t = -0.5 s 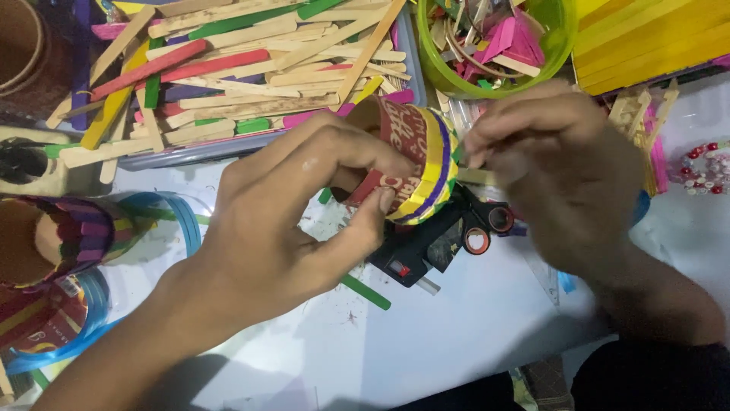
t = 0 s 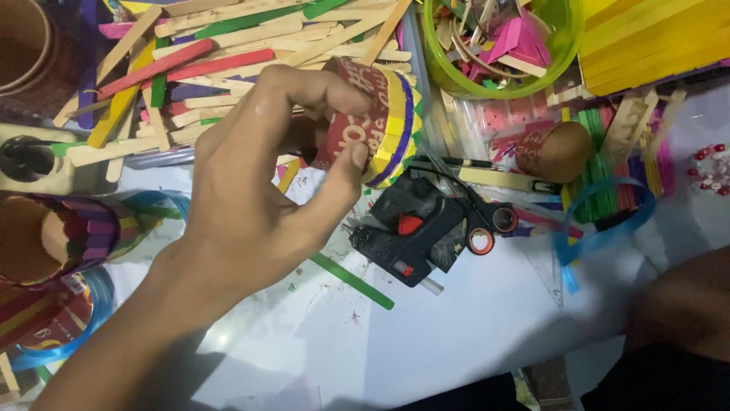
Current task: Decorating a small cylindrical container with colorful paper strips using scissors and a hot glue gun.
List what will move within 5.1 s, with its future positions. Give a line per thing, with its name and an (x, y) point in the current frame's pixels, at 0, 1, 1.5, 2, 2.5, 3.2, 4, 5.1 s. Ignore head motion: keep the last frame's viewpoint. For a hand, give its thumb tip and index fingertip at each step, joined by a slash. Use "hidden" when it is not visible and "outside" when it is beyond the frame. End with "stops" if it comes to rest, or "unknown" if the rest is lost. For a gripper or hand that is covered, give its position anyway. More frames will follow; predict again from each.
red paper cup decorated with yellow, purple and green strips: (367, 122) (384, 157) (381, 158) (389, 154) (393, 149) (310, 110) (287, 106) (303, 88)
left hand: (359, 144)/(349, 109) (405, 198)/(399, 136) (399, 199)/(389, 168) (403, 194)/(397, 131) (405, 208)/(405, 120) (305, 76)/(313, 77) (319, 68)/(331, 67) (426, 239)/(426, 233)
right hand: (695, 102)/(672, 105) (424, 201)/(437, 175) (416, 210)/(432, 184) (419, 203)/(438, 179) (432, 183)/(436, 185) (478, 163)/(467, 163) (434, 169)/(439, 180) (437, 249)/(439, 249)

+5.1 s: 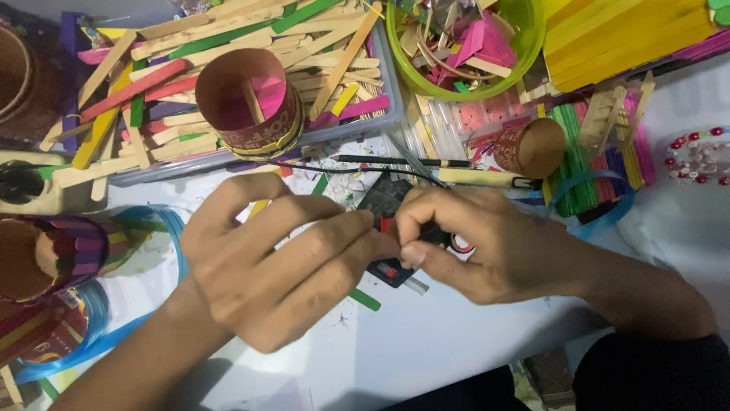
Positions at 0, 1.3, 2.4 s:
red paper cup decorated with yellow, purple and green strips: (250, 105) (374, 155) (368, 180)
left hand: (377, 242)/(382, 235) (388, 227)/(373, 201) (401, 230)/(386, 212)
right hand: (406, 249)/(409, 249) (428, 213)/(454, 170) (413, 207)/(437, 179)

